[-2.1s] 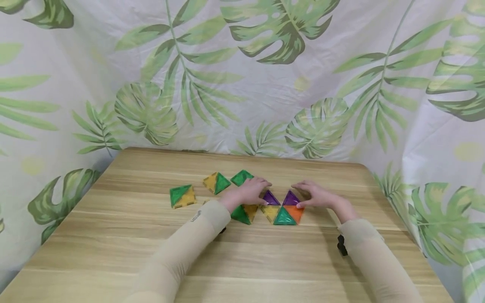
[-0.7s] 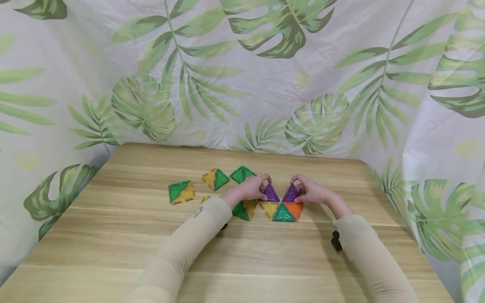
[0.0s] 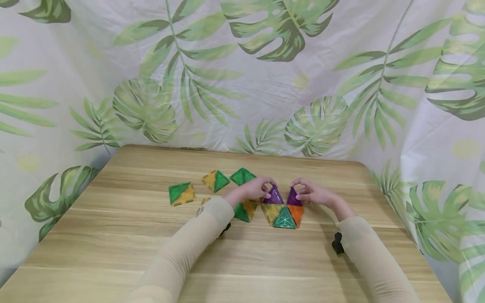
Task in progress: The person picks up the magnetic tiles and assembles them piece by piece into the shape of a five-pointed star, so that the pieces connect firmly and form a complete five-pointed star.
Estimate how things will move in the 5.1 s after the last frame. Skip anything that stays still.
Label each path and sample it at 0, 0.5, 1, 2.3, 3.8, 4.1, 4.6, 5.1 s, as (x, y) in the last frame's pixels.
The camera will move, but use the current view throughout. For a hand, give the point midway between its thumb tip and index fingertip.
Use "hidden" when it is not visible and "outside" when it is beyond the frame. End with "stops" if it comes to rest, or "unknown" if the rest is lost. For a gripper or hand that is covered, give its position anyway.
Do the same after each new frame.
multicolored five-triangle magnetic tile base: (284, 208) (282, 210) (281, 213) (280, 215) (274, 221) stops
green and yellow magnetic tile pair: (246, 211) (246, 211) (246, 211) (244, 209) (263, 194) (263, 197) (262, 199) (261, 201)
left hand: (265, 191) (267, 193) (266, 194) (231, 204) (249, 184) (249, 186) (250, 188) (249, 191)
right hand: (284, 191) (279, 194) (278, 198) (273, 206) (261, 183) (261, 187) (260, 192) (257, 194)

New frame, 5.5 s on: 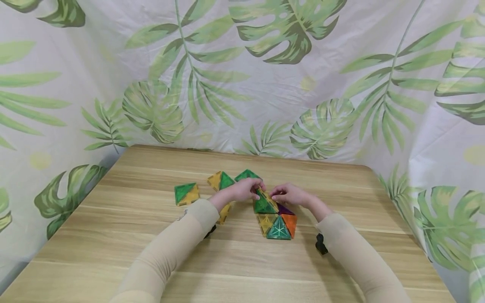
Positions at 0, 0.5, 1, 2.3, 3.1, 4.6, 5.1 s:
multicolored five-triangle magnetic tile base: (277, 223) (275, 224) (271, 229) (262, 234) stops
green and yellow magnetic tile pair: (265, 203) (258, 206) (248, 223) stops
yellow magnetic tile pair: (224, 213) (224, 213) (217, 211) (217, 195) (256, 195) (260, 206) (259, 207)
left hand: (253, 194) (245, 198) (213, 205) (207, 186) (245, 179) (245, 192) (245, 193)
right hand: (262, 196) (263, 204) (260, 214) (249, 220) (251, 186) (253, 198) (253, 200)

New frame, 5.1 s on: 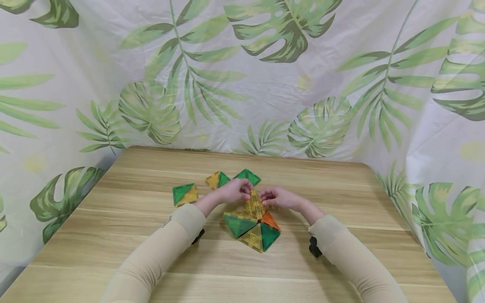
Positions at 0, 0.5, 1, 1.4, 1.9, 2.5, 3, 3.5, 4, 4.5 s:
multicolored five-triangle magnetic tile base: (260, 232) (260, 232) (259, 233) (258, 233) (259, 231) (260, 227) (261, 227) (261, 225) (259, 222) (260, 220)
yellow magnetic tile pair: (255, 206) (235, 216) stops
green and yellow magnetic tile pair: (185, 194) (185, 194) (185, 194) (187, 194) (187, 193) (186, 192) (187, 192) (198, 181) (219, 176) (246, 184)
left hand: (243, 193) (226, 184) (190, 182) (184, 191) (186, 191) (185, 191) (186, 182) (195, 170) (215, 163) (241, 171)
right hand: (252, 199) (255, 196) (249, 211) (245, 219) (245, 217) (247, 213) (247, 213) (246, 214) (245, 208) (247, 179)

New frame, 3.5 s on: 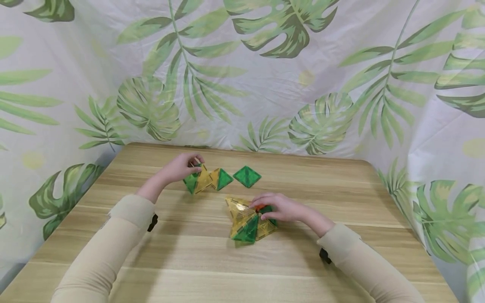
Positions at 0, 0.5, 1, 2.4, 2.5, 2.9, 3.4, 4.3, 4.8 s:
green and yellow magnetic tile pair: (198, 179) (219, 175) (246, 182) (250, 192) (251, 192) (249, 194) (245, 198) stops
left hand: (195, 167) (214, 161) (241, 168) (239, 180) (239, 180) (238, 183) (220, 169) (212, 176) (214, 177)
right hand: (246, 212) (245, 206) (247, 176) (249, 188) (249, 188) (247, 192) (254, 184) (235, 210) (237, 209)

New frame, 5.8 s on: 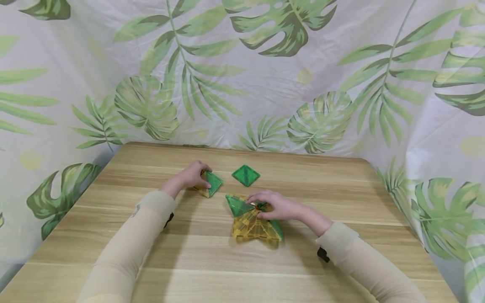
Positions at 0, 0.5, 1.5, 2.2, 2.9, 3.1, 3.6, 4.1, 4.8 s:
green and yellow magnetic tile pair: (210, 183) (206, 183) (243, 179) (248, 187) (248, 192) (248, 191) (246, 193) (245, 194) (234, 206)
left hand: (203, 178) (199, 171) (236, 165) (237, 173) (236, 179) (236, 179) (236, 181) (232, 183) (222, 181)
right hand: (243, 209) (243, 208) (245, 173) (248, 180) (247, 186) (247, 187) (246, 189) (245, 192) (235, 211)

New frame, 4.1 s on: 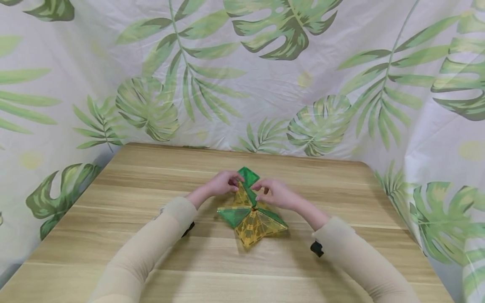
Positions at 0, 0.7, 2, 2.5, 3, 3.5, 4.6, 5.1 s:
green and yellow magnetic tile pair: (246, 195) (235, 207) stops
green magnetic tile pair: (248, 176) (248, 176) (232, 178) (230, 179) (228, 180) (232, 178) (252, 179) (253, 189)
left hand: (232, 185) (222, 183) (213, 182) (217, 177) (215, 180) (219, 171) (243, 175) (241, 188)
right hand: (245, 193) (235, 212) (242, 216) (242, 216) (244, 207) (251, 187) (249, 172) (250, 181)

